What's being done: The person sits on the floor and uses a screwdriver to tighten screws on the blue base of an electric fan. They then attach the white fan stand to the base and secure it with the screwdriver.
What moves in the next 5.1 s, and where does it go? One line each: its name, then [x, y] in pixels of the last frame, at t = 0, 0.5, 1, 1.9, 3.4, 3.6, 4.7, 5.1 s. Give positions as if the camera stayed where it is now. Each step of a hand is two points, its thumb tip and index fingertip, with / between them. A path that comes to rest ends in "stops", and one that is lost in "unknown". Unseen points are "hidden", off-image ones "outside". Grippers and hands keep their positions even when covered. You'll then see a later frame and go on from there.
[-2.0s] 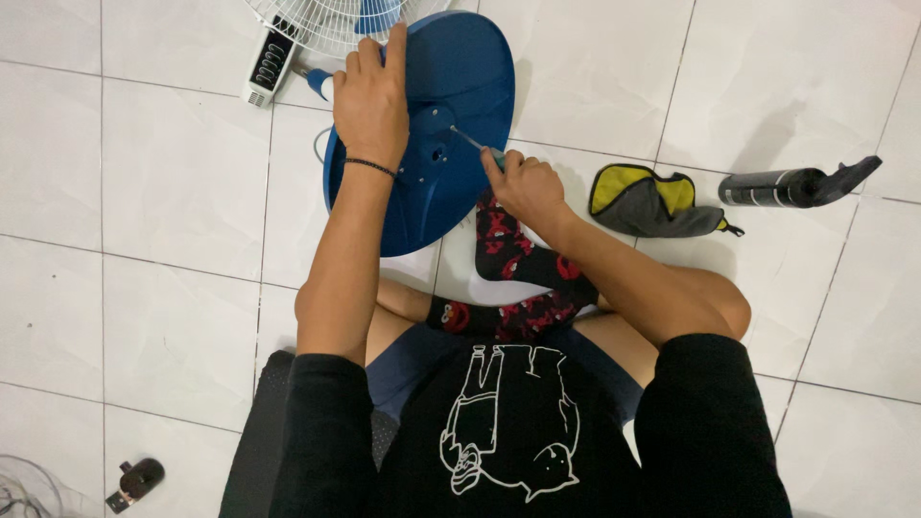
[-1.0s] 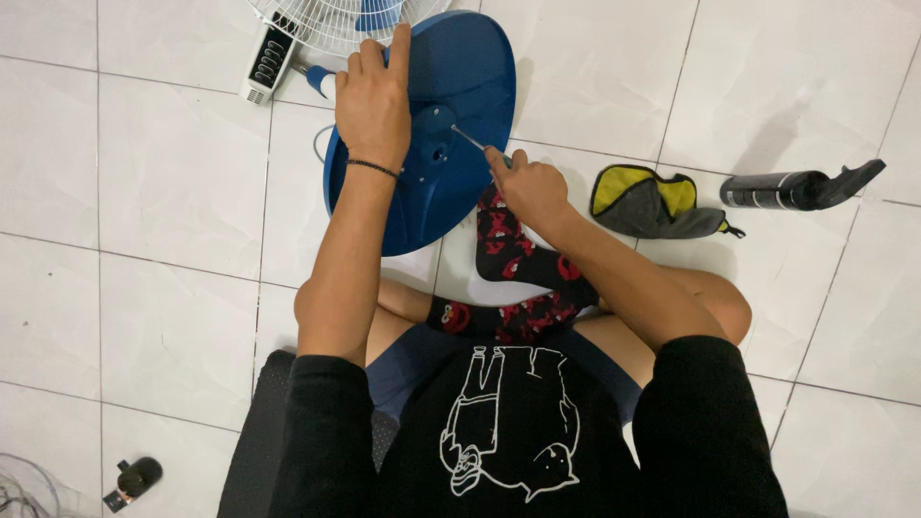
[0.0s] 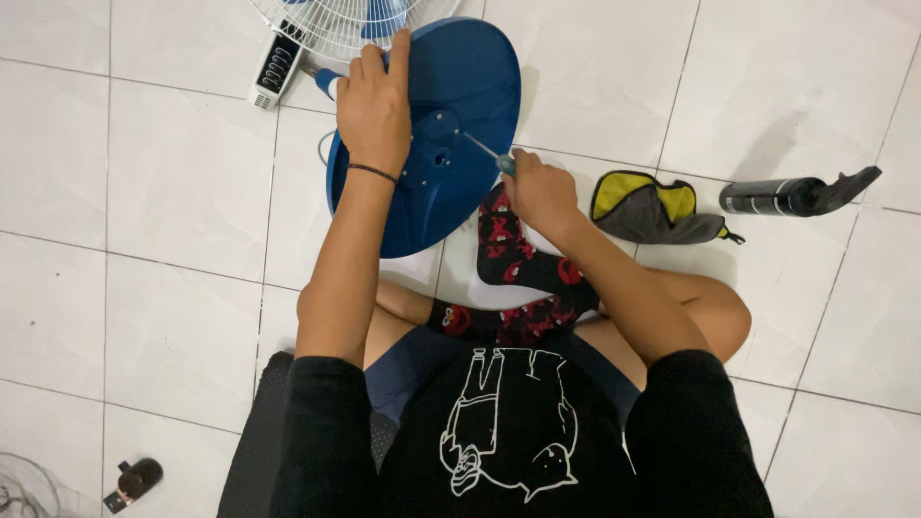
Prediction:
green-handled screwdriver: [498, 158] [498, 191] [491, 187] [489, 189] [487, 192] [484, 191] [485, 157] [485, 156]
right hand: [506, 176]/[514, 152] [509, 208]/[503, 184] [502, 206]/[497, 181] [502, 206]/[495, 182] [492, 208]/[498, 185] [495, 209]/[491, 185] [491, 179]/[492, 152] [492, 177]/[492, 149]

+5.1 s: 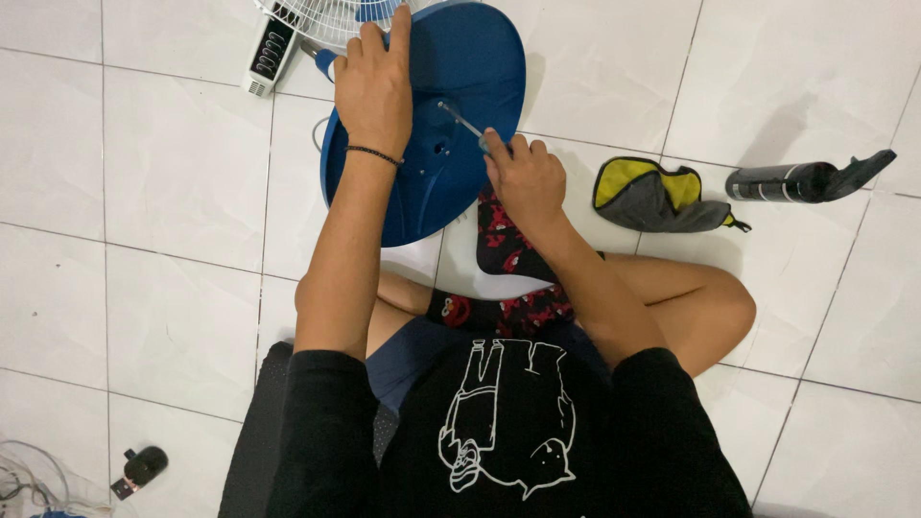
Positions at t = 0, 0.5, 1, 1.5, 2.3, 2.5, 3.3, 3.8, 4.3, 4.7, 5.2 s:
blue fan base with white pole: [435, 132] [435, 134] [434, 135] [433, 134] [422, 130] [415, 134] [420, 131] stops
green-handled screwdriver: [481, 137] [479, 138] [476, 135] [474, 135] [457, 174] [444, 177] [441, 185] [441, 183] [445, 181] [468, 197] [464, 192]
left hand: [384, 56]/[394, 4] [386, 58]/[396, 6] [387, 63]/[397, 10] [387, 63]/[398, 11] [361, 181]/[326, 154] [352, 189]/[343, 182] [357, 181]/[349, 178] [360, 183]/[351, 179] [361, 184]/[353, 181] [358, 181]/[350, 178] [361, 179]/[351, 172]
right hand: [488, 159]/[487, 129] [490, 158]/[484, 131] [499, 158]/[479, 130] [479, 161]/[477, 127] [472, 198]/[471, 165] [459, 199]/[452, 170] [459, 206]/[446, 177] [464, 200]/[445, 178] [457, 203]/[449, 172] [481, 217]/[470, 187] [477, 211]/[467, 185]

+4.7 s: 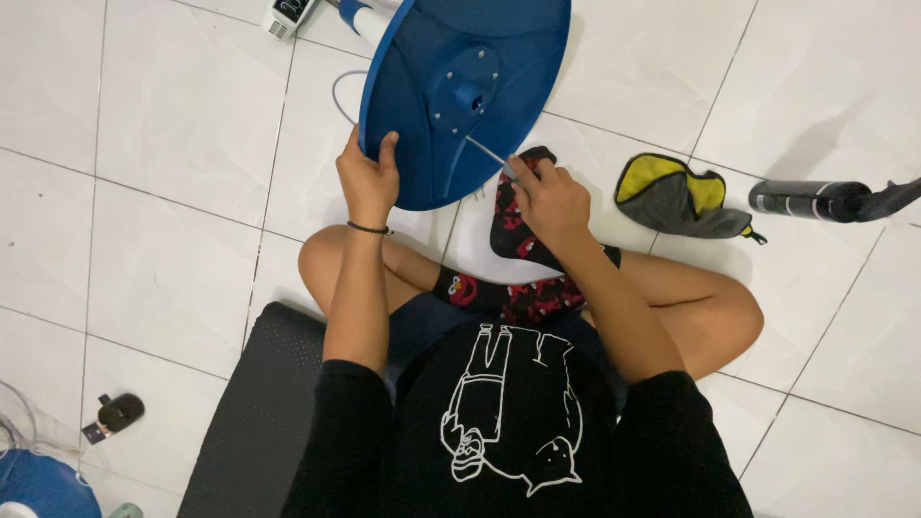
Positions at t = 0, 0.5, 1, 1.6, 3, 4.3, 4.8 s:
blue fan base with white pole: [466, 88] [469, 87] [469, 88] [471, 88] [472, 93] [529, 162] [589, 154]
green-handled screwdriver: [505, 164] [501, 159] [499, 161] [501, 159] [502, 160] [615, 178] [669, 224]
left hand: [391, 132]/[382, 127] [395, 130]/[384, 121] [396, 131]/[386, 123] [397, 131]/[387, 125] [402, 144]/[393, 134] [452, 249]/[460, 221] [499, 219]/[519, 199]
right hand: [515, 187]/[510, 154] [511, 180]/[506, 151] [515, 176]/[501, 155] [515, 177]/[504, 155] [513, 186]/[497, 160] [610, 195]/[623, 171] [723, 205]/[681, 186]

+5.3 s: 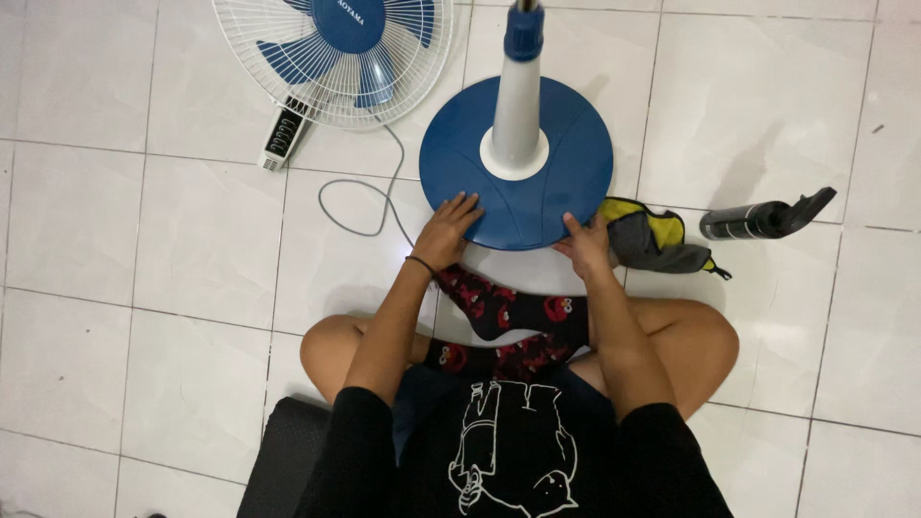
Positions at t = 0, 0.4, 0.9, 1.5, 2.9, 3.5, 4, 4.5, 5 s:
blue fan base with white pole: [515, 155] [509, 158] [493, 164] [439, 164] [489, 177] [498, 204] [505, 206] [498, 226] [494, 252]
green-handled screwdriver: [606, 238] [598, 234] [582, 221] [600, 232] stops
white fan head with blue blades: [334, 43] [334, 43] [334, 43] [334, 43] [334, 43] [334, 43] [334, 43] [320, 42] [335, 23]
left hand: [463, 240]/[482, 207] [491, 202]/[454, 149] [475, 143]/[451, 109] [387, 145]/[328, 125] [466, 134]/[442, 131] [484, 203]/[471, 169] [411, 204]/[385, 166] [257, 169]/[211, 145] [274, 139]/[239, 110]
right hand: [566, 214]/[584, 205] [553, 227]/[583, 208] [585, 239]/[585, 227] [700, 375]/[727, 365] [604, 376]/[649, 350] [593, 380]/[621, 350] [719, 346]/[738, 310] [521, 281]/[530, 249] [512, 296]/[519, 278]

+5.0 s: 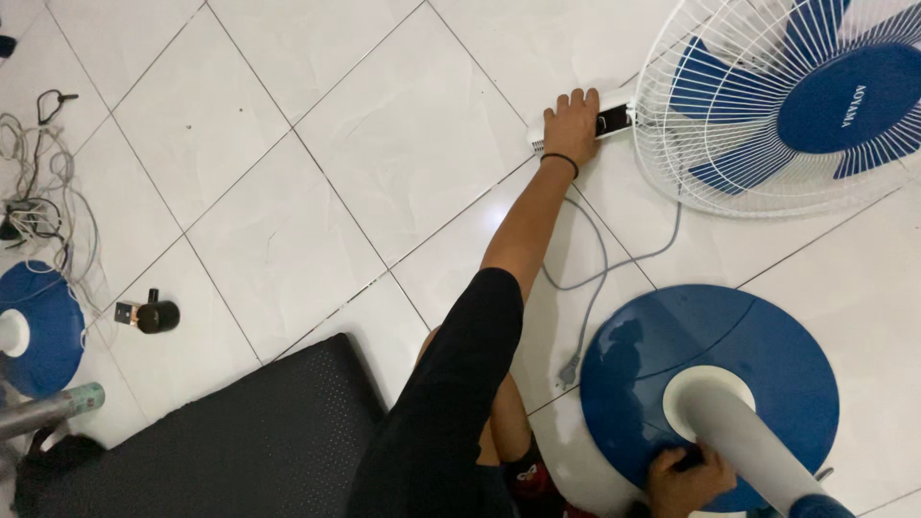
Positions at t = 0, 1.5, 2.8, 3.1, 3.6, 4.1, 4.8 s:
blue fan base with white pole: [709, 403] [788, 383] [788, 383] [788, 383] [797, 399] [793, 377] [736, 330]
white fan head with blue blades: [792, 109] [803, 177] outside outside outside outside outside
left hand: [590, 138]/[591, 96] [619, 301]/[609, 271] outside outside outside outside outside
right hand: [680, 447]/[700, 438] [640, 245]/[677, 232] [847, 421]/[904, 408] [802, 427]/[804, 411] [879, 397]/outside [881, 341]/outside [749, 299]/[803, 308]

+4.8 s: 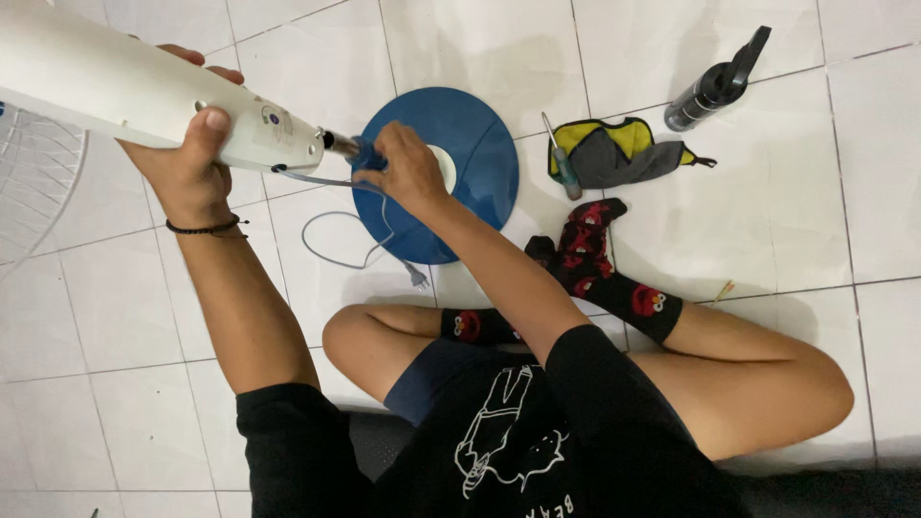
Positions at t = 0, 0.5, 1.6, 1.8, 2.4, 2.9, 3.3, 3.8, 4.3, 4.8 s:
blue fan base with white pole: [443, 173] [424, 128] [439, 167] stops
white fan head with blue blades: [79, 86] [38, 77] [90, 96] [115, 97] [141, 110] [141, 103] [139, 108] [147, 117] stops
left hand: [216, 114]/[154, 50] [212, 124]/[150, 64] [199, 113]/[125, 54] [217, 114]/[141, 55] [220, 135]/[132, 56] [200, 124]/[116, 57] [219, 138]/[127, 61] [268, 156]/[166, 76] [246, 152]/[139, 75] [274, 157]/[169, 77]
right hand: [359, 180]/[381, 148] [349, 111]/[327, 59] [354, 174]/[356, 141] [350, 173]/[353, 140] stops

